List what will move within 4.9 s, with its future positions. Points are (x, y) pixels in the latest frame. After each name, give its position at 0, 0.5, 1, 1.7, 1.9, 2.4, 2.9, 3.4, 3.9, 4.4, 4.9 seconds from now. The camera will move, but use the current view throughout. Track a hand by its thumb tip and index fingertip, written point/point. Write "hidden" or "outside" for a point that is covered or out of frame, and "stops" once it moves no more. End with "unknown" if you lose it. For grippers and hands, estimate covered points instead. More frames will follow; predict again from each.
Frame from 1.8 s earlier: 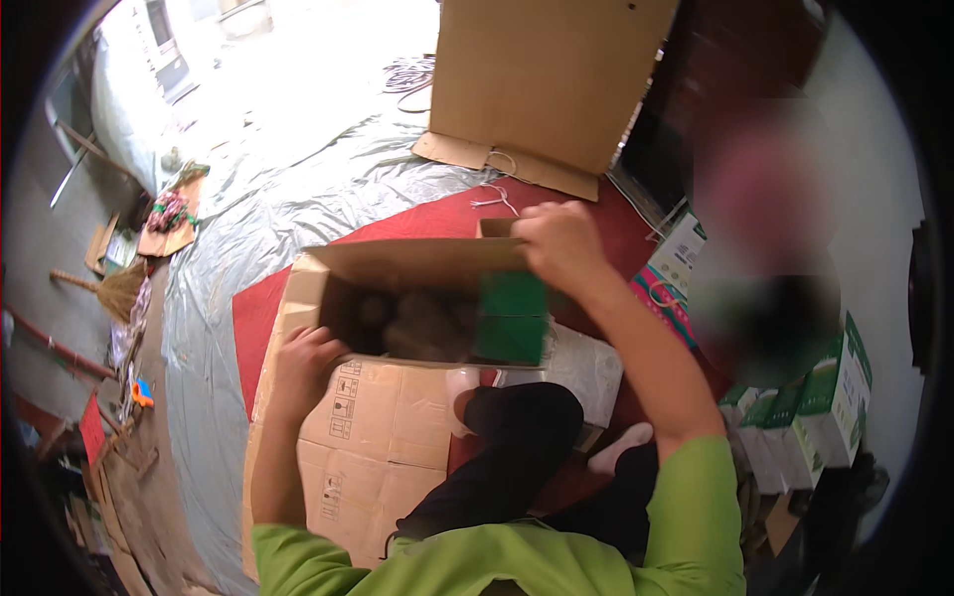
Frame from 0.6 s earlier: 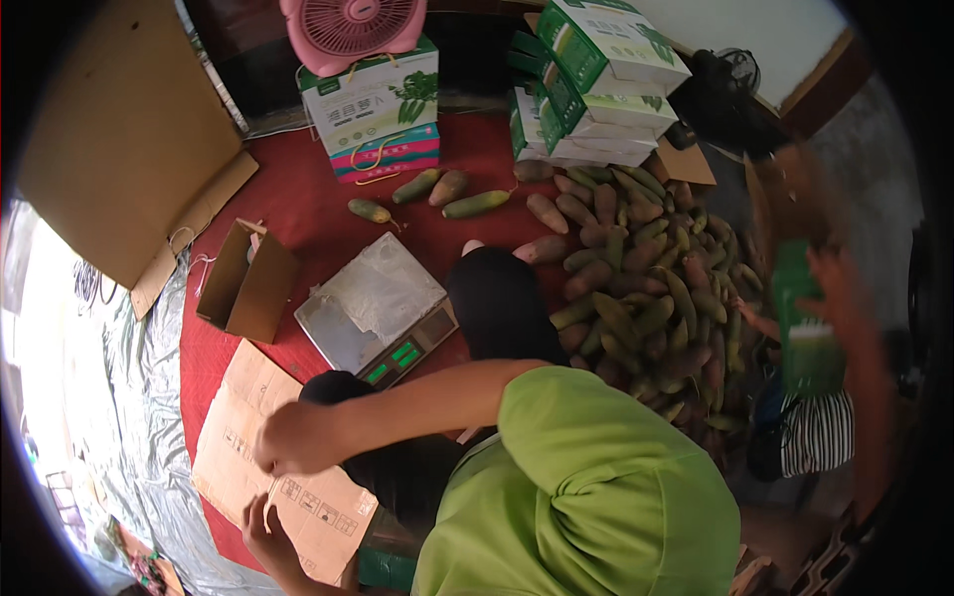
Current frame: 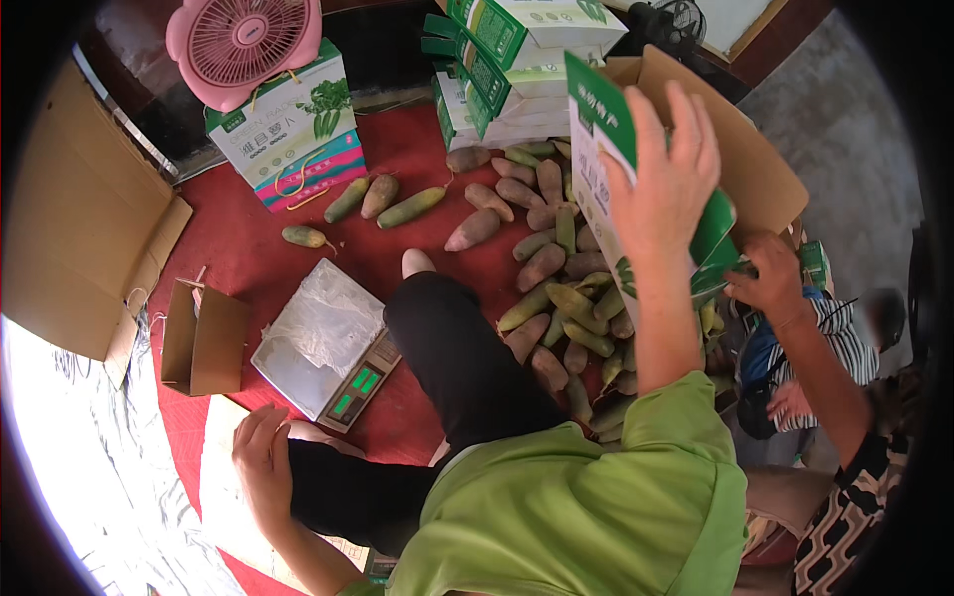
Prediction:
green and white radish gift box: (671, 194) (648, 248) (403, 181) (255, 331) (265, 319) (293, 308) (289, 304) (275, 318) (271, 326) (261, 329) (269, 334)
green radish: (574, 305) (574, 305) (574, 305) (574, 305) (574, 305) (574, 305) (567, 301) (558, 280) (349, 166) (251, 339) hidden
left hand: (281, 430)/(280, 415) (304, 414)/(304, 396) (302, 386)/(300, 367) (278, 395)/(259, 364) (270, 384)/(252, 354) (263, 387)/(258, 385) (264, 391)/(260, 387) (273, 390)/(269, 384) (278, 393)/(276, 393) stops
right hand: (617, 151)/(635, 93) (633, 194)/(639, 182) (476, 113)/(478, 103) (327, 291)/(320, 287) (352, 238)/(348, 229) (461, 291)/(458, 285) (563, 312)/(562, 280) (559, 298)/(562, 266) (388, 140)/(388, 78) (289, 342)/(255, 324) (306, 343)/(295, 326)

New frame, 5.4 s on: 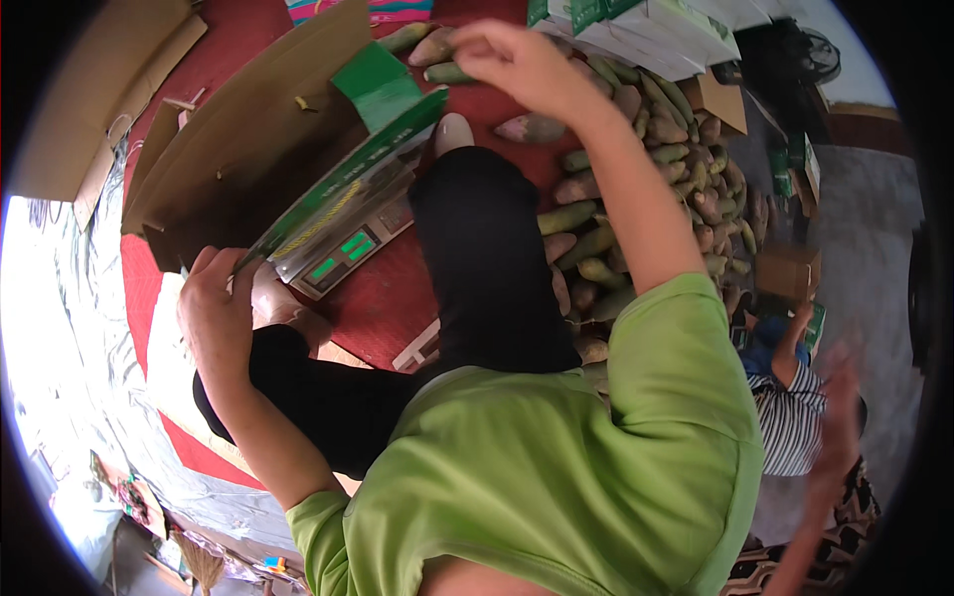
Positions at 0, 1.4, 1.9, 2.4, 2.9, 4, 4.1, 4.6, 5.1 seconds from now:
green and white radish gift box: (291, 164) (275, 168) (264, 180) (255, 208) (254, 205) (293, 166) (294, 165) (288, 165) (264, 176)
green radish: hidden (633, 232) (613, 66) (206, 204) hidden hidden hidden hidden (269, 222)
curved green radish: (655, 274) (655, 274) (655, 274) (655, 274) (655, 274) (655, 274) (655, 274) (655, 274) (557, 227)
left hand: (248, 263)/(243, 258) (258, 271)/(262, 259) (257, 285)/(261, 267) (245, 324)/(262, 287) (245, 313)/(258, 285) (215, 287)/(208, 265) (216, 285)/(210, 264) (234, 284)/(230, 267) (237, 292)/(244, 278)
right hand: (462, 67)/(451, 50) (636, 243)/(628, 221) (637, 91)/(659, 43) (255, 211)/(211, 181) (263, 252)/(247, 238) (560, 267)/(556, 237) (576, 270)/(573, 243) (578, 285)/(581, 279) (592, 233)/(595, 206)

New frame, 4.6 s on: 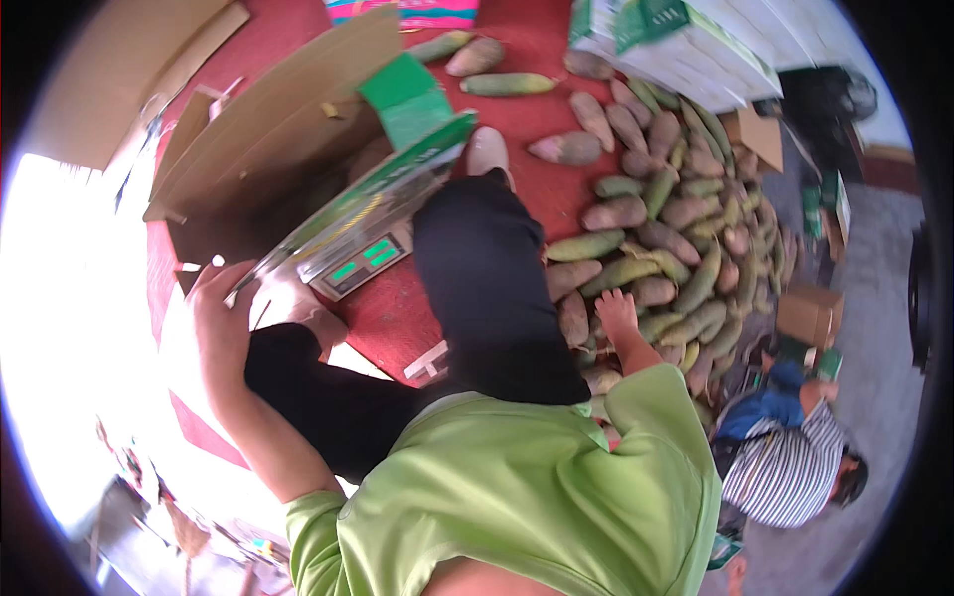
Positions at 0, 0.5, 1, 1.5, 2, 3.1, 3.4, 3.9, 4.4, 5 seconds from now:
green and white radish gift box: (313, 171) (299, 177) (301, 178) (287, 178) (316, 171) (315, 172) (311, 167) (298, 170) (293, 187) (285, 171)
curved green radish: (656, 325) (572, 262) outside hidden hidden hidden hidden (353, 166) (353, 166) hidden
green radish: hidden hidden hidden hidden hidden (597, 339) (592, 341) (649, 200) (250, 148) hidden
left hand: (251, 284)/(247, 267) (253, 293)/(261, 279) (257, 297)/(265, 281) (251, 295)/(262, 279) (242, 285)/(240, 270) (234, 281)/(231, 270) (232, 294)/(228, 283) (256, 295)/(266, 280) (256, 299)/(270, 277) (248, 288)/(251, 268)
right hand: (599, 312)/(602, 306) (618, 262)/(623, 236) (534, 4)/outside (329, 164)/(305, 147) (534, 169)/(539, 146) (608, 323)/(613, 333) (605, 322)/(617, 330) (616, 232)/(633, 207) (336, 144)/(296, 82) (323, 143)/(310, 115)

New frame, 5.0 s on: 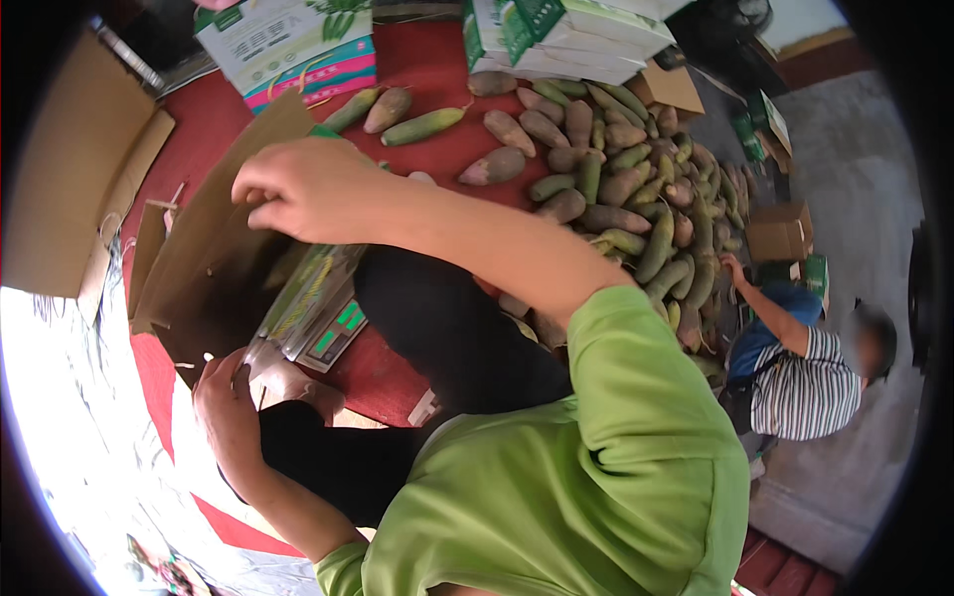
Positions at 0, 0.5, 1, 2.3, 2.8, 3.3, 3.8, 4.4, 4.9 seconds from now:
long green radish: (666, 279) (666, 279) (666, 279) (666, 279) (666, 279) (666, 279) (666, 279) (656, 243) (614, 135)
left hand: (240, 371)/(239, 353) (219, 335)/(205, 305) (278, 359)/(272, 367) (381, 420)/(376, 411) (385, 420)/(376, 407) (383, 419)/(375, 407) (393, 417)/(385, 409) (294, 394)/(270, 373) (244, 378)/(233, 365)
right hand: (270, 228)/(254, 206) (520, 327)/(525, 329) (525, 326)/(525, 325) (520, 329)/(519, 327) (524, 327)/(522, 328) (605, 310)/(601, 302) (626, 312)/(625, 304) (635, 280)/(634, 257) (675, 136)/(672, 97)

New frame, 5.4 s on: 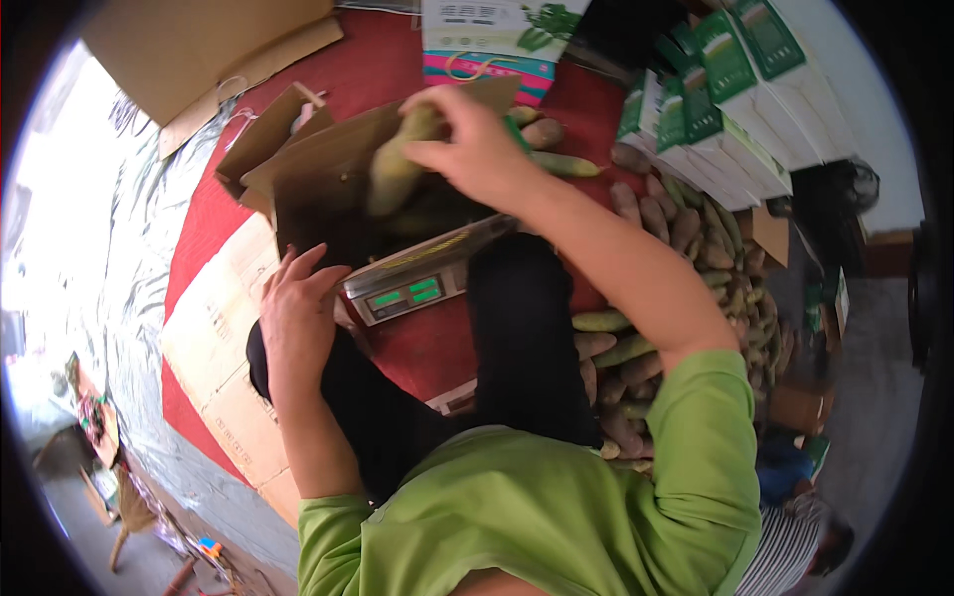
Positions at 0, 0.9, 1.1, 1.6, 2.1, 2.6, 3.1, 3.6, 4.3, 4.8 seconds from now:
green and white radish gift box: (388, 201) (426, 198) (426, 198) (426, 198) (426, 198) (426, 198) (426, 198) (426, 198) (404, 192) (394, 199)
long green radish: (400, 161) hidden hidden hidden hidden hidden hidden hidden hidden (403, 212)
green radish with long root: (669, 340) (669, 340) (669, 340) (669, 340) (669, 340) (674, 341) (670, 352) (574, 328) (596, 318) (626, 129)
left hand: (332, 285)/(341, 267) (312, 257)/(304, 233) (318, 250)/(308, 226) (317, 249)/(308, 230) (314, 247)/(306, 229) (314, 247)/(306, 228) (324, 249)/(317, 231) (322, 258)/(321, 240) (354, 271)/(353, 252) (370, 294)/(366, 268)
right hand: (407, 146)/(407, 112) (567, 374)/(565, 373) (569, 370)/(568, 366) (625, 332)/(630, 327) (638, 317)/(639, 315) (656, 329)/(659, 321) (644, 372)/(647, 366) (545, 376)/(540, 369) (620, 301)/(619, 298) (779, 142)/(782, 146)

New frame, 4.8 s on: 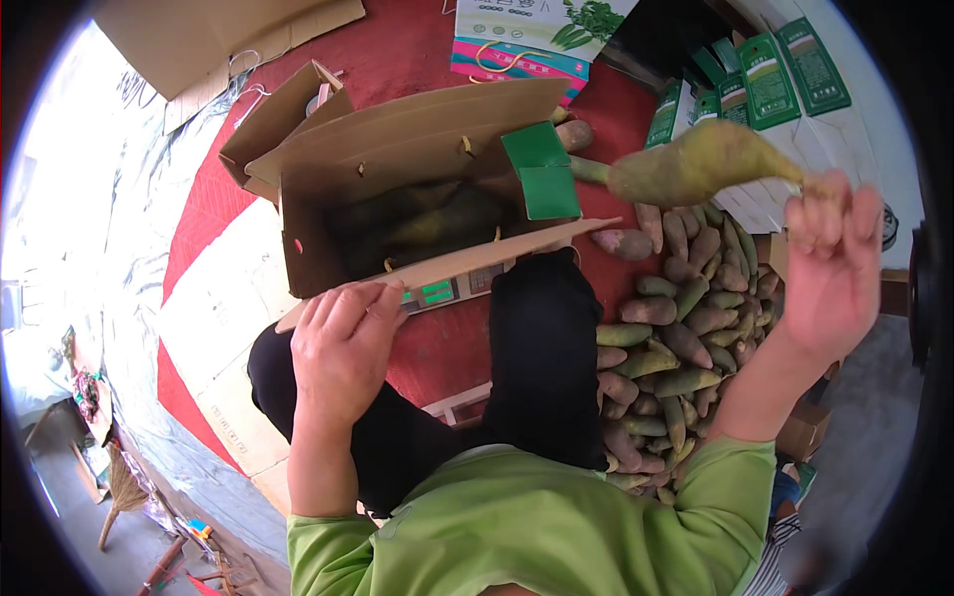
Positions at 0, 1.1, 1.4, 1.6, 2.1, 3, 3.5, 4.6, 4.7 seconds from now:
green radish with long root: (693, 164) (464, 183) (464, 183) (464, 183) (464, 183) (464, 183) (464, 183) hidden hidden
long green radish: (686, 381) (686, 381) (686, 381) (686, 381) (686, 381) (684, 376) (698, 348) (412, 150) (400, 162)
left hand: (395, 313)/(393, 286) (357, 297)/(367, 270) (338, 278)/(345, 254) (332, 269)/(340, 245) (313, 250)/(316, 231) (283, 243)/(287, 227) (375, 280)/(387, 265) (416, 324)/(423, 289) (404, 319)/(411, 288)
right hand: (858, 235)/(855, 235) (623, 241)/(619, 229) (564, 352)/(562, 345) (573, 368)/(574, 363) (635, 370)/(635, 367) (667, 370)/(677, 386) (690, 349)/(704, 344) (435, 213)/(433, 148) (418, 234)/(422, 188)

